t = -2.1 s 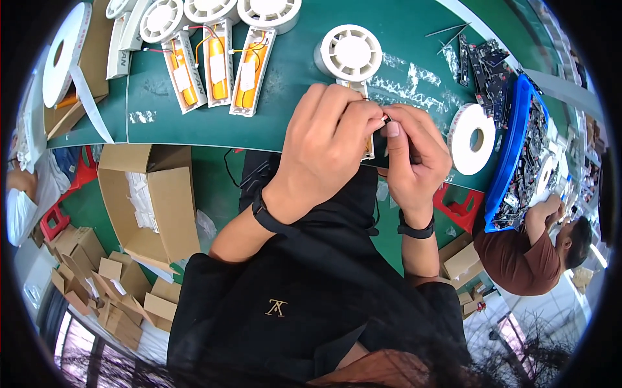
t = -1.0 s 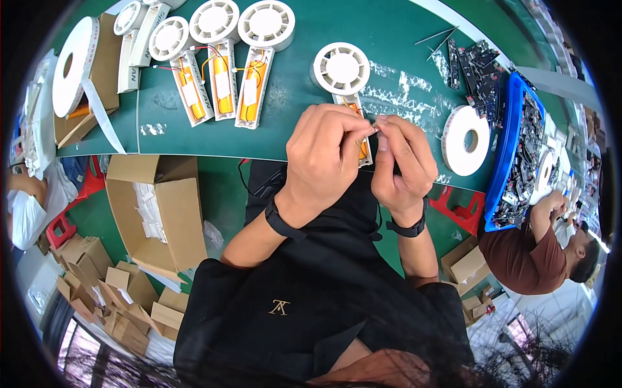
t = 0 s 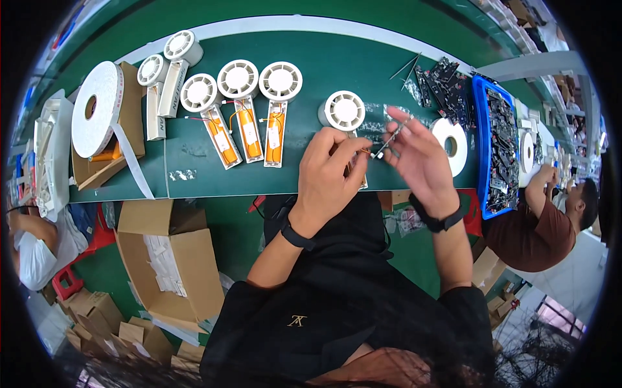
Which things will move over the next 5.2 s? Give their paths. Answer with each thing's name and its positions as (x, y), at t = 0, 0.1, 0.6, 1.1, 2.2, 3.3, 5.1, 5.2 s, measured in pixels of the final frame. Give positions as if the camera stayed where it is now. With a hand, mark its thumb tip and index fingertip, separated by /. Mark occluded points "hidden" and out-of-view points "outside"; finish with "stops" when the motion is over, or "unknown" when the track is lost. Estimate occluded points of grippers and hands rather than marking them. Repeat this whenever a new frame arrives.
white handheld fan with open handle: (347, 130) (347, 130) (349, 134) (354, 137) (349, 132) (344, 130) (369, 153) (370, 154)
narrow black circuit board: (392, 139) (385, 131) (384, 163) (375, 123) (371, 151) (360, 152) (359, 176) (360, 177)
left hand: (362, 154)/(363, 145) (362, 155)/(363, 144) (356, 153)/(358, 144) (357, 155)/(357, 149) (351, 150)/(347, 144) (348, 153)/(314, 94) (362, 184)/(353, 158) (362, 185)/(353, 158)
right hand: (405, 129)/(391, 109) (390, 124)/(375, 100) (402, 195)/(385, 185) (380, 113)/(372, 110) (387, 165)/(382, 148) (372, 174)/(365, 150) (362, 171)/(350, 154) (362, 171)/(350, 154)

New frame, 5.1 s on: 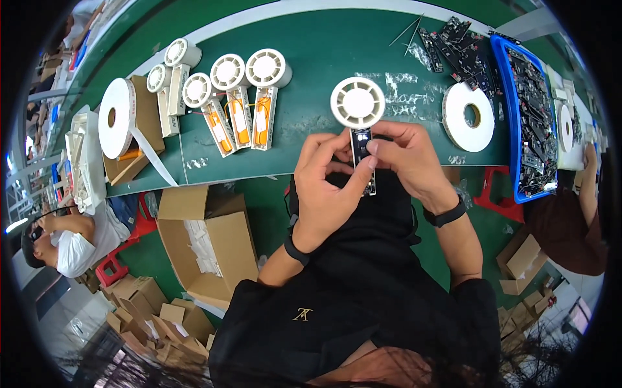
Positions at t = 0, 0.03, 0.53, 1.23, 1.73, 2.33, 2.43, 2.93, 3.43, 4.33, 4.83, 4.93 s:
white handheld fan with open handle: (360, 127) (361, 128) (362, 130) (371, 158) (376, 150) (379, 140) (378, 137) (366, 148) (373, 126) (341, 70) outside outside
narrow black circuit board: (363, 153) (363, 154) (358, 155) (359, 177) (365, 169) (367, 166) (368, 164) (362, 163) (377, 155) (345, 109) (370, 27) (375, 14)
left hand: (365, 162)/(353, 135) (366, 162)/(352, 135) (370, 160)/(358, 139) (378, 181)/(363, 168) (380, 175)/(362, 159) (375, 181)/(362, 148) (377, 181)/(364, 148) (365, 165)/(353, 150) (377, 178)/(357, 137) (368, 137)/(333, 98) (352, 136)/(339, 104) (353, 139)/(345, 111)
right hand: (366, 148)/(353, 130) (366, 148)/(353, 131) (371, 143)/(362, 131) (384, 170)/(377, 156) (382, 163)/(371, 148) (385, 154)/(367, 138) (384, 153)/(365, 139) (373, 160)/(359, 144) (382, 136)/(361, 133) (336, 126)/(356, 109) outside outside

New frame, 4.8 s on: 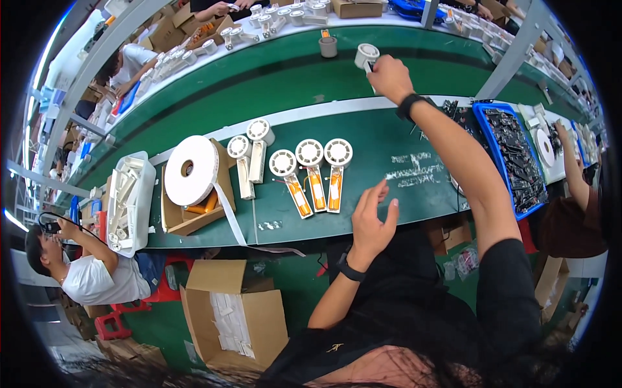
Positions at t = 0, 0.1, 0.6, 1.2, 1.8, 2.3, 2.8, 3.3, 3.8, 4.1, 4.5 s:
white handheld fan with open handle: (370, 67) (370, 56) (462, 82) stops
narrow black circuit board: (405, 122) (406, 113) (408, 74) stops
white handheld fan with open handle: (337, 173) (337, 173) (337, 173) (368, 178) (376, 185) stops
narrow black circuit board: hidden hidden hidden hidden (432, 196) (418, 198) (416, 199) (413, 199) (390, 197) (402, 208) (404, 213)
left hand: (393, 200)/(382, 178) (393, 202)/(386, 183) (355, 205)/(343, 186) (373, 196)/(356, 196) (373, 194)/(367, 190) (381, 204)/(378, 193) (374, 201)/(372, 191) (380, 191)/(374, 190) (365, 185)/(369, 187) (371, 189)/(372, 187) (383, 195)/(379, 188)
right hand: (374, 73)/(377, 71) (371, 68)/(375, 66) (422, 91)/(422, 84) (452, 144)/(445, 138) (431, 184)/(411, 177) (414, 186)/(395, 186) (410, 192)/(394, 190) (402, 198)/(392, 197) (377, 194)/(379, 187) (386, 207)/(387, 199) (396, 215)/(390, 205)

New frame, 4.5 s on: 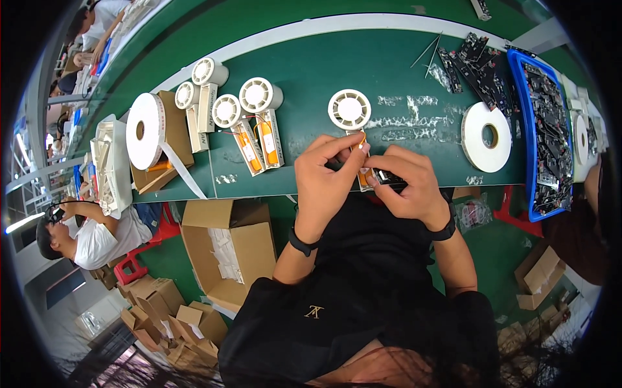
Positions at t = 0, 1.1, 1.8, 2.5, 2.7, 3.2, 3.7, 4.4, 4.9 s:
narrow black circuit board: (388, 178) (389, 155) (380, 150) (385, 153) (383, 154) (385, 142) (394, 139) (396, 142) (406, 157)
left hand: (363, 149)/(360, 138) (346, 136)/(339, 131) (351, 152)/(329, 137) (356, 143)/(346, 126) (360, 145)/(357, 135) (360, 147)/(360, 140) (372, 142)/(371, 135) (374, 142)/(371, 138) (374, 147)/(371, 141)
right hand: (377, 176)/(369, 165) (392, 137)/(368, 136) (382, 136)/(354, 137) (389, 138)/(372, 137) (389, 142)/(371, 141) (390, 145)/(376, 129) (394, 148)/(388, 123) (392, 153)/(388, 127) (393, 150)/(388, 131)

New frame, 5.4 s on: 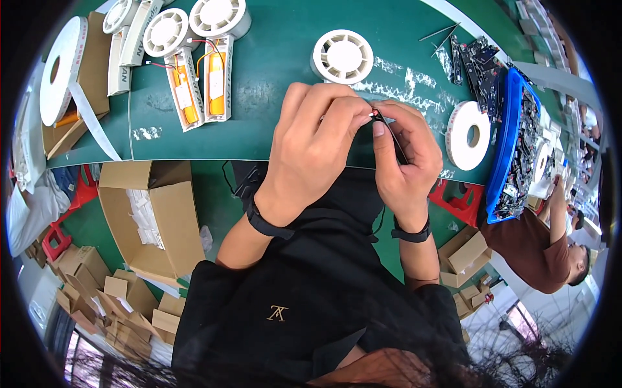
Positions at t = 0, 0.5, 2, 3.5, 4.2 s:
narrow black circuit board: (393, 139) (386, 134) (403, 134) (393, 111) (391, 112)
left hand: (355, 114)/(360, 108) (354, 114)/(356, 110) (334, 112)/(332, 100) (365, 105)/(364, 94) (358, 109)/(362, 101)
right hand: (376, 125)/(379, 107) (379, 125)/(378, 109) (380, 125)/(386, 104) (389, 124)/(393, 97) (384, 126)/(389, 97)

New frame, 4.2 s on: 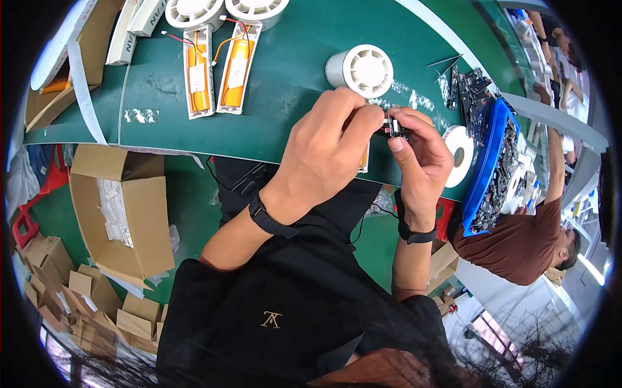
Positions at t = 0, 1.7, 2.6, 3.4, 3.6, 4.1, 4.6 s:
narrow black circuit board: (396, 129) (373, 131) (372, 155) (371, 140) (371, 136) (378, 137) (376, 142)
left hand: (366, 122)/(375, 115) (360, 125)/(362, 116) (351, 122)/(351, 116) (320, 107)/(325, 102) (333, 116)/(337, 107) (356, 138)/(365, 118) (359, 143)/(371, 124)
right hand: (387, 141)/(396, 115) (376, 135)/(380, 113) (363, 144)/(370, 126) (349, 141)/(362, 121) (363, 145)/(370, 117) (374, 150)/(378, 119) (376, 160)/(379, 124)

